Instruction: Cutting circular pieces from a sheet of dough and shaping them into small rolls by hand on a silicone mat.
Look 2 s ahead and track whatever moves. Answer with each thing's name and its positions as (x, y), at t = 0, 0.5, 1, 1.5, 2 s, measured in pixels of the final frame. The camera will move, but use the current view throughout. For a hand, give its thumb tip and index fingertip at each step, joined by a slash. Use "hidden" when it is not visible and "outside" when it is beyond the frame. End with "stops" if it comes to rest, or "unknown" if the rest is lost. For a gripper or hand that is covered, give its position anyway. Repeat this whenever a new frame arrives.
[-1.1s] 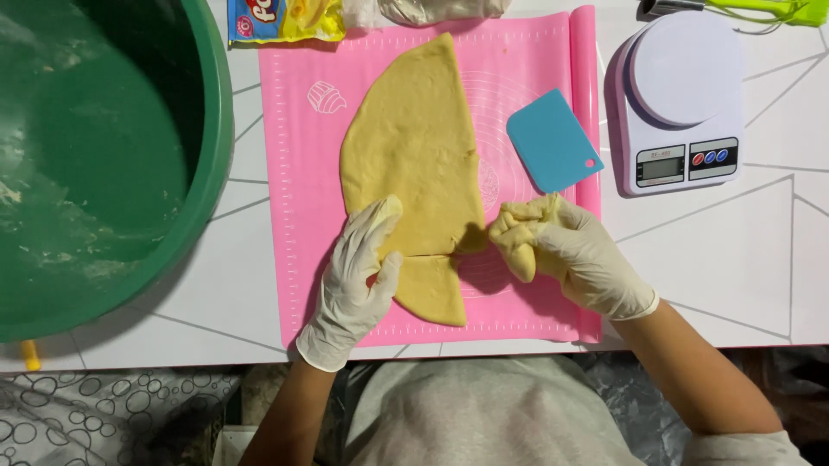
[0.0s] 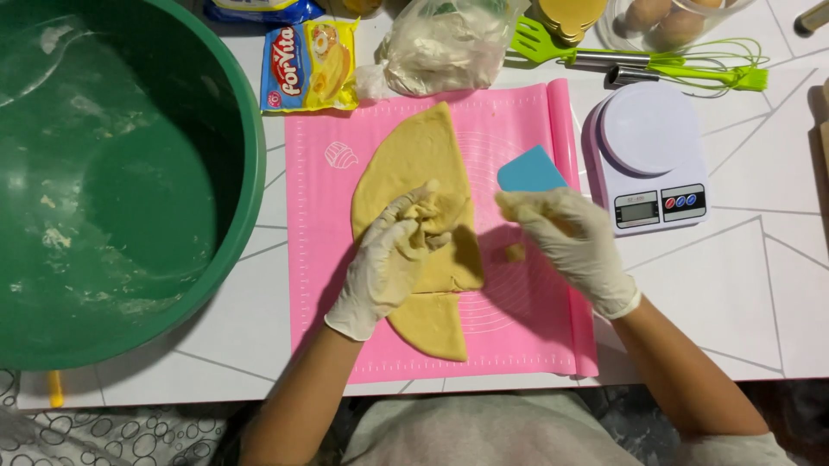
crumpled lump of dough: (427, 217) (425, 213) (423, 216) (458, 241) (456, 237)
small scrap of dough: (509, 205) (713, 208) (710, 197) hidden hidden
left hand: (424, 223)/(430, 183) (406, 219)/(421, 182) (413, 227)/(425, 185) (431, 240)/(441, 224) (449, 254)/(445, 209)
right hand: (510, 206)/(513, 198) (667, 201)/(708, 216) (669, 200)/(711, 214) (476, 241)/(477, 215) (462, 261)/(466, 218)

